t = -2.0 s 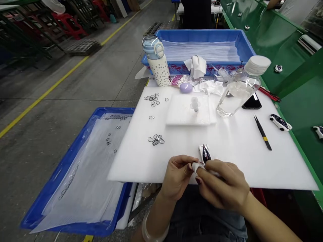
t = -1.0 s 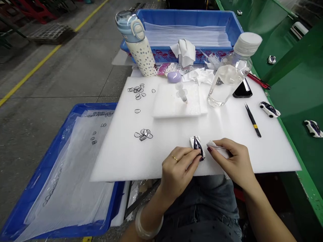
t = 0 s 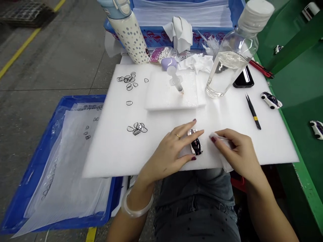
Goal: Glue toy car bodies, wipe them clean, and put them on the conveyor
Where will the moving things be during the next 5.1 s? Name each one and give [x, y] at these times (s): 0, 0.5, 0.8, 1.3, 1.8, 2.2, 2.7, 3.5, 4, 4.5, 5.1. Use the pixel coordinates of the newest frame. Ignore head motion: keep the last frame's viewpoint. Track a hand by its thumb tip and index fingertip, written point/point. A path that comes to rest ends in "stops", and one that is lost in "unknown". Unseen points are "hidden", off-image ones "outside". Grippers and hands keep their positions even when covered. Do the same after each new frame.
white and black toy car: [195, 142] [196, 144] outside outside stops
white and black toy car: [317, 129] [317, 129] outside outside [187, 151] [189, 153] [194, 151] [199, 153] stops
glue syringe: [176, 80] [176, 80] [176, 80] [176, 80] [176, 80] [208, 77] [220, 88] [246, 149] [243, 150] [242, 153] [239, 152]
white wiping tissue: [222, 145] [239, 127] [239, 127] [239, 127] [239, 127] [239, 127] [239, 127] [239, 127] [239, 127] [239, 127] hidden
white foam block: [172, 91] [172, 91] [172, 91] [172, 91] [172, 91] [178, 101] [190, 104] [177, 87] stops
left hand: [196, 152]/[204, 132] [189, 145]/[189, 130] [189, 146]/[190, 135] [192, 146]/[193, 135] [186, 155]/[186, 141] [189, 161]/[196, 140] [196, 156]/[197, 136] [206, 157]/[202, 144] [205, 156]/[202, 143] [206, 154]/[202, 143] [209, 157]/[201, 144]
right hand: [211, 138]/[209, 140] [199, 145]/[198, 126] [311, 140]/outside outside [186, 100]/[187, 87] [193, 87]/[188, 93] [208, 92]/[200, 100] [294, 132]/[239, 159] [293, 135]/[239, 160] [297, 140]/[238, 163] unknown

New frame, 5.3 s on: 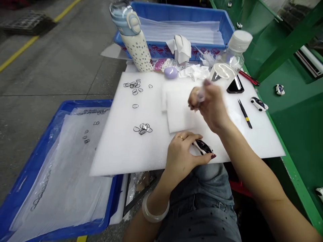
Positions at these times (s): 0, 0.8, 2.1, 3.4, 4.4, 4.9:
white and black toy car: [203, 147] [194, 140] stops
glue syringe: [201, 95] [179, 76] stops
white wiping tissue: hidden [235, 125] hidden [203, 145] [211, 138] [213, 136]
small black-rimmed oval part: hidden hidden hidden [183, 146] [190, 147] hidden
left hand: [211, 155]/[201, 138] [191, 134]/[185, 121] [155, 139]/[165, 137] [188, 145]/[190, 143] [189, 146]/[191, 142] [198, 146]/[198, 140]
right hand: [216, 68]/[204, 107] [234, 100]/[233, 104] unknown

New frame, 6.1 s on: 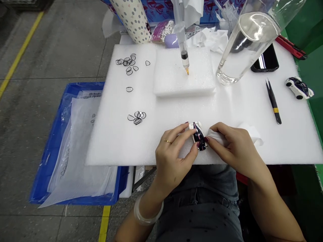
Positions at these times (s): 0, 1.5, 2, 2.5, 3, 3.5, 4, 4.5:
white and black toy car: [199, 136] [196, 143] [194, 141] outside outside stops
white and black toy car: hidden hidden hidden hidden hidden [197, 136] [213, 140] [210, 150]
glue syringe: [182, 46] [182, 46] [182, 46] [182, 46] [182, 46] [182, 46] [182, 50] [238, 85]
white wiping tissue: [220, 137] [218, 136] [260, 110] [269, 103] stops
left hand: [193, 140]/[195, 130] [198, 141]/[201, 130] [188, 140]/[200, 129] [192, 140]/[195, 132] [195, 141]/[195, 132] [182, 142]/[192, 132] [200, 149]/[221, 134] [210, 152]/[211, 133]
right hand: [208, 137]/[211, 139] [215, 141]/[209, 136] [248, 117]/[250, 100] outside outside [208, 92]/[210, 79] [187, 59]/[186, 67] [228, 92]/[226, 97]

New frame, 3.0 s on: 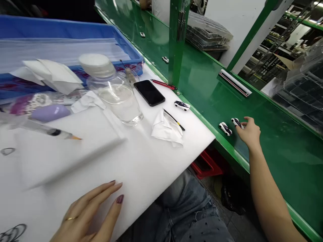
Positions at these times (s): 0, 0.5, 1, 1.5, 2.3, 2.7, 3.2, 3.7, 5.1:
white and black toy car: [237, 123] [112, 194] [128, 184] [129, 194] [126, 188] [124, 189] [128, 187] [130, 191] [124, 182]
glue syringe: [43, 128] [43, 128] [41, 129] [103, 143] [108, 176] [101, 180] [105, 180] [62, 187] [44, 147]
white wiping tissue: [167, 128] [167, 128] [167, 128] [167, 128] [167, 128] [167, 128] [167, 128] [167, 128] [174, 132]
left hand: [121, 196]/[120, 184] [108, 208]/[112, 190] [135, 195]/[145, 168] [143, 191]/[133, 175] [141, 184]/[130, 178] [139, 184]/[130, 180] [141, 184]/[130, 178] [144, 187]/[130, 179] outside
right hand: [237, 124]/[242, 116] [100, 150]/[98, 138] [56, 135]/[67, 137] [99, 153]/[107, 152] [115, 145]/[130, 179] [112, 142]/[117, 187] [107, 148]/[121, 187] unknown

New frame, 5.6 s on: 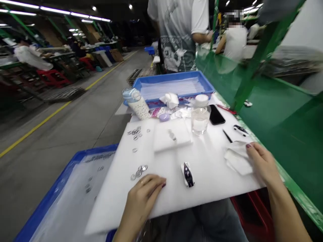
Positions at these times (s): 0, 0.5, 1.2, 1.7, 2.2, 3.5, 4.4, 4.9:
white and black toy car: [188, 175] [188, 175] [188, 175] [188, 175] [188, 175] [185, 171] [183, 176] [278, 156]
white wiping tissue: [239, 158] [263, 166] [191, 174] [193, 175] [207, 162] [197, 169] [209, 148] [220, 148]
left hand: [163, 181]/[166, 180] [163, 178]/[168, 180] [177, 183]/[181, 179] [176, 185]/[179, 182] [176, 186]/[178, 181] [185, 177]/[186, 167] [185, 176]/[187, 164] [177, 176]/[180, 170]
right hand: [248, 146]/[248, 153] [279, 143]/[284, 157] [194, 179]/[186, 179] [194, 179]/[189, 180] [206, 167]/[202, 168] [194, 172]/[194, 170] [207, 155]/[205, 145] [272, 161]/[278, 149]

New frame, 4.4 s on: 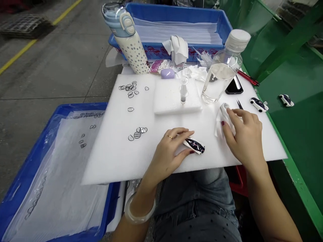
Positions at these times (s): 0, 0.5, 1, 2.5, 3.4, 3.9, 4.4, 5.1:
white and black toy car: [194, 145] [293, 138] hidden outside hidden hidden hidden hidden
white and black toy car: [286, 100] [286, 100] [293, 107] [195, 151] [194, 147] [194, 147] [195, 148] [186, 142]
glue syringe: [183, 92] [183, 92] [183, 92] [211, 105] [229, 134] [230, 136] [222, 120] [174, 91]
white wiping tissue: [224, 120] [237, 121] [237, 121] [237, 121] [237, 121] [237, 121] [233, 122] [228, 124]
left hand: [190, 145]/[194, 133] [182, 144]/[186, 139] [184, 144]/[186, 139] [193, 155]/[196, 141] [195, 152]/[195, 140] [194, 152]/[194, 140] [195, 153]/[195, 141] [147, 132]/[141, 124]
right hand: [219, 127]/[218, 116] [283, 142]/[294, 132] [291, 108]/[298, 107] [199, 109]/[198, 111] [251, 119]/[226, 146] [252, 119]/[227, 149] [226, 85]/[213, 127] [230, 107]/[227, 110]

